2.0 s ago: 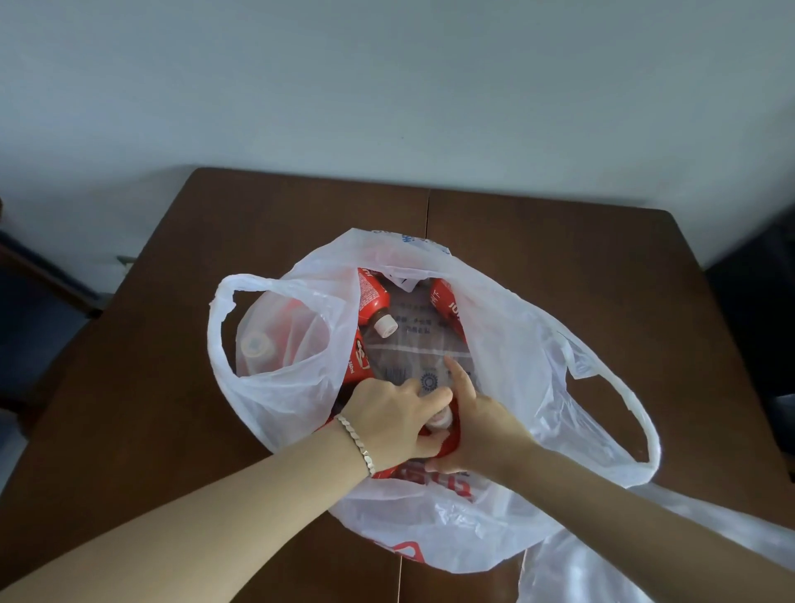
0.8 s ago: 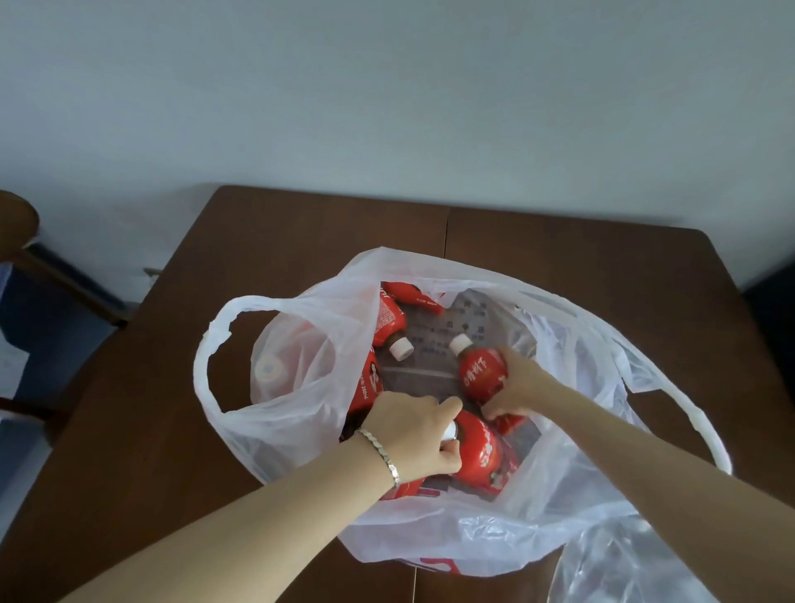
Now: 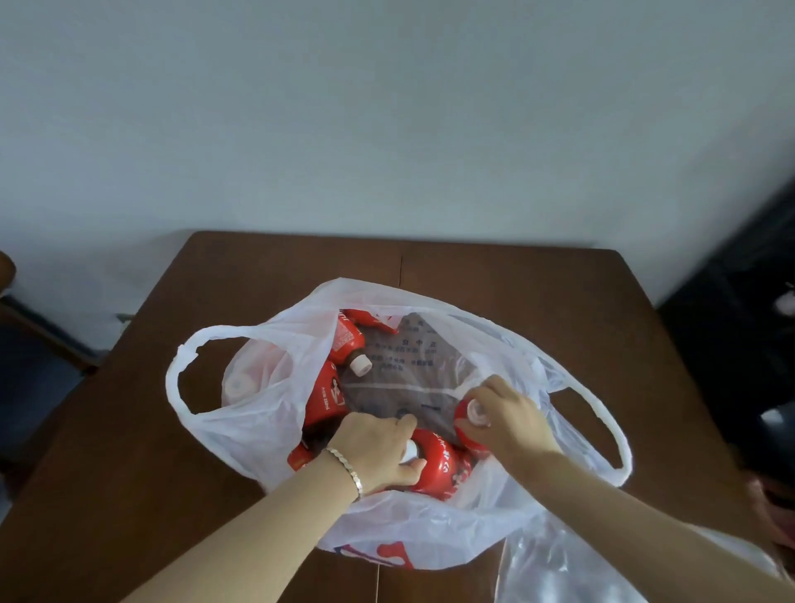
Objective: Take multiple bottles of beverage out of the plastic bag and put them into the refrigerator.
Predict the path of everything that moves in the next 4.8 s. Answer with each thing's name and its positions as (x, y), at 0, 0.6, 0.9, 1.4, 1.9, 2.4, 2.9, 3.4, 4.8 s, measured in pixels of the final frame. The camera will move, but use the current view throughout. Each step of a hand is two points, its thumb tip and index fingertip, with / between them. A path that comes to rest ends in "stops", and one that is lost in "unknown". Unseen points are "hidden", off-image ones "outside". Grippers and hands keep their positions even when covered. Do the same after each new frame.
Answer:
red juice bottle with white cap: (369, 477) (382, 476) outside hidden hidden hidden hidden hidden hidden
red juice bottle with white cap: (434, 463) (513, 429) hidden hidden hidden hidden hidden hidden hidden
red juice bottle with white cap: (473, 423) (629, 518) outside hidden hidden hidden hidden hidden hidden
left hand: (429, 449)/(416, 409) (507, 424)/(486, 369) outside unknown
right hand: (452, 413)/(464, 397) (604, 458)/(617, 439) outside unknown

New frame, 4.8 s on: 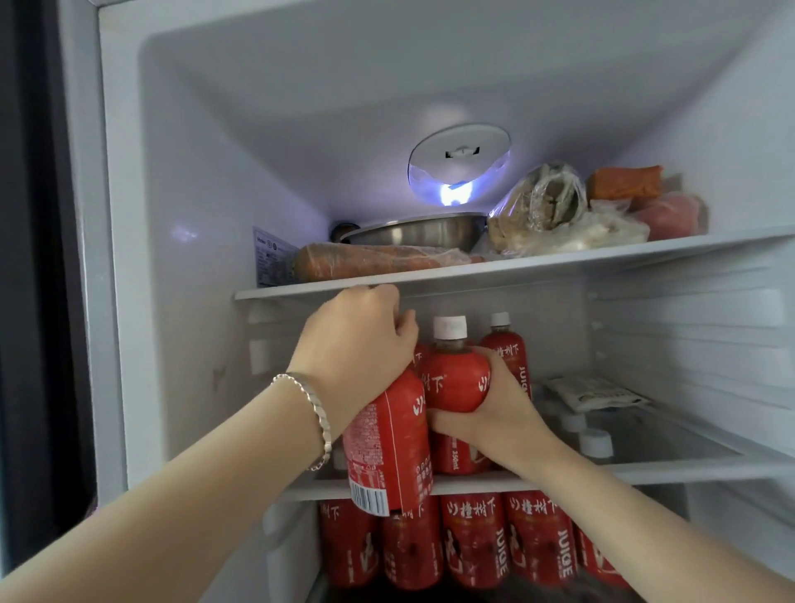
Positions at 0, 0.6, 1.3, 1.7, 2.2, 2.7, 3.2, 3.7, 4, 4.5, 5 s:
red juice bottle with white cap: (388, 435) (376, 406) (346, 379) (351, 379) (350, 382) (362, 383) (362, 383) hidden hidden hidden hidden
red juice bottle with white cap: (456, 398) (441, 399) (411, 371) (410, 372) (406, 372) (414, 382) hidden hidden hidden hidden hidden
left hand: (413, 297)/(388, 326) (405, 364)/(373, 312) (428, 374)/(396, 324) (435, 394)/(415, 328) (434, 395)/(414, 329) (381, 434)/(371, 432) unknown
right hand: (414, 419)/(451, 345) (402, 406)/(456, 348) (424, 415)/(433, 397) (484, 378)/(514, 372) (454, 396)/(514, 376) (425, 436)/(425, 443) unknown

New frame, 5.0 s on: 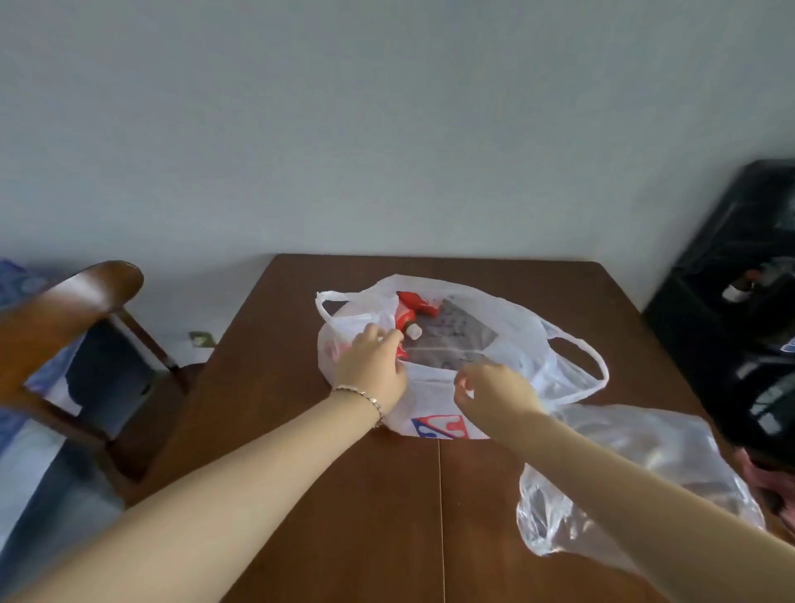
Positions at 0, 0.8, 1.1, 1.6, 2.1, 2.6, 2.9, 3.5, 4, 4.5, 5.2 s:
red juice bottle with white cap: hidden (343, 337) (344, 337) (381, 322) (437, 383) (422, 383) (414, 399) (418, 390) (418, 398) (438, 400) outside
red juice bottle with white cap: hidden (361, 327) (361, 327) (361, 327) (367, 357) (396, 333) (392, 343) (402, 319) (402, 329) (402, 334) (645, 418)
red juice bottle with white cap: hidden (384, 332) (384, 332) (384, 332) (384, 332) (384, 332) (384, 332) (390, 350) (371, 362) (383, 330) (519, 416)
white plastic shopping bag: (447, 357) (417, 343) (426, 336) (402, 349) (410, 336) stops
left hand: (399, 349)/(402, 326) (315, 351)/(316, 315) (325, 344)/(329, 310) (296, 409)/(309, 369) (385, 407)/(401, 400) (411, 388)/(410, 369) (390, 403)/(391, 361) (404, 330)/(368, 317) (386, 354)/(375, 345) (401, 323)/(385, 310) (579, 398)/(565, 387)
right hand: (459, 374)/(454, 376) (374, 376)/(377, 391) (338, 348)/(340, 315) (381, 318)/(394, 308) (433, 379)/(439, 370) (395, 394)/(408, 365) (391, 402)/(377, 375) (412, 361)/(417, 358) (405, 369)/(419, 367) (414, 365)/(425, 366) (668, 441)/(714, 439)

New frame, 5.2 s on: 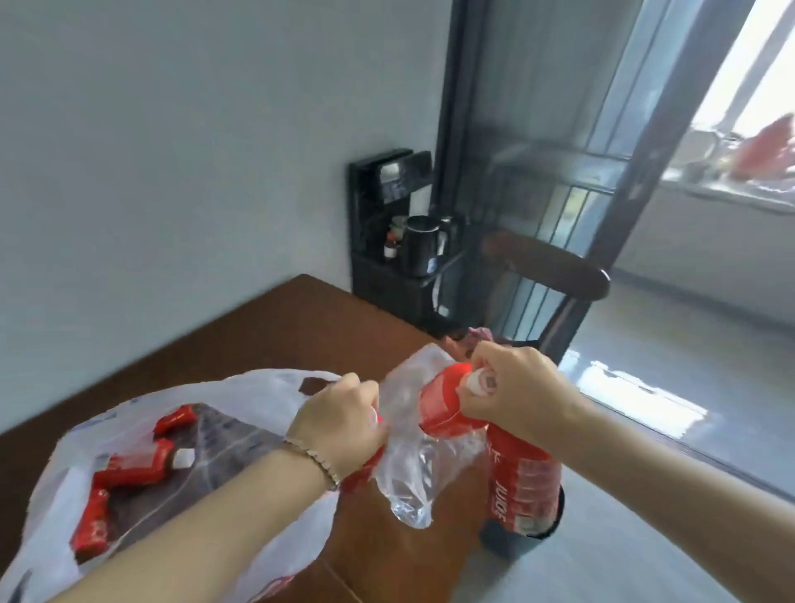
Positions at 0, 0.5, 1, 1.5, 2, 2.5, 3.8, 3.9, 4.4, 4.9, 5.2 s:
red juice bottle with white cap: (523, 475) outside hidden hidden hidden hidden hidden hidden hidden hidden hidden
red juice bottle with white cap: (450, 400) outside hidden hidden hidden hidden hidden hidden hidden hidden hidden
red juice bottle with white cap: (364, 455) outside outside hidden hidden hidden hidden hidden hidden hidden hidden
left hand: (388, 402)/(374, 402) outside outside unknown
right hand: (452, 390)/(465, 368) outside unknown

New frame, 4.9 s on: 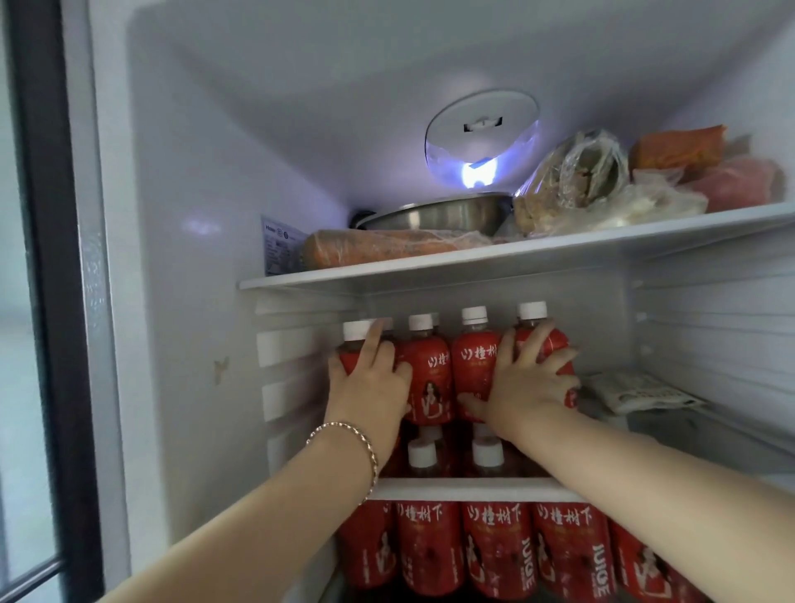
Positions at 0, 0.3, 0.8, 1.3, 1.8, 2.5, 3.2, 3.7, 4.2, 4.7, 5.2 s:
red juice bottle with white cap: (542, 363) (545, 364) (558, 364) (632, 503) hidden hidden hidden hidden hidden hidden hidden
red juice bottle with white cap: (363, 379) (362, 377) (354, 380) (199, 508) hidden hidden hidden hidden hidden hidden hidden
left hand: (406, 392)/(405, 359) (379, 435)/(374, 397) (387, 415)/(408, 374) outside unknown
right hand: (456, 392)/(512, 322) (459, 397)/(511, 323) (467, 419)/(481, 381) unknown

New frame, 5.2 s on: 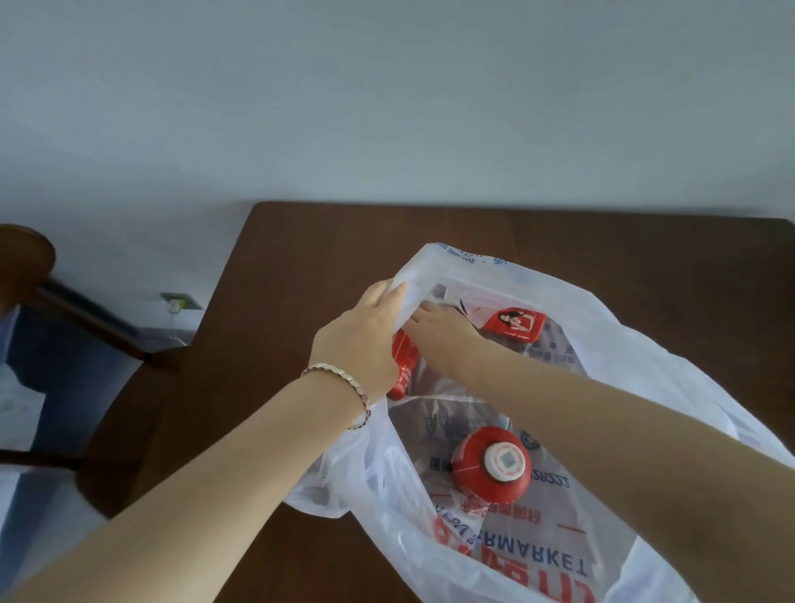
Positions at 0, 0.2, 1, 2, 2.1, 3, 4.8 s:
red juice bottle with white cap: (402, 362) (407, 367) (580, 352) (565, 466) (561, 463) (579, 491) hidden
red juice bottle with white cap: (513, 324) (513, 324) (497, 321) (448, 478) (453, 486) (429, 496) hidden
white plastic shopping bag: (515, 435) (517, 429) (491, 433) (491, 433) (491, 433) (491, 433) hidden
left hand: (379, 340)/(400, 269) (375, 340)/(392, 271) (466, 315)/(483, 293) (494, 478)/(469, 429) (541, 501)/(479, 426) (488, 481)/(493, 424) unknown
right hand: (417, 343)/(395, 306) (420, 354)/(398, 315) (586, 334)/(603, 320) (556, 448)/(561, 412) (557, 446)/(561, 409) (561, 462)/(585, 442) unknown

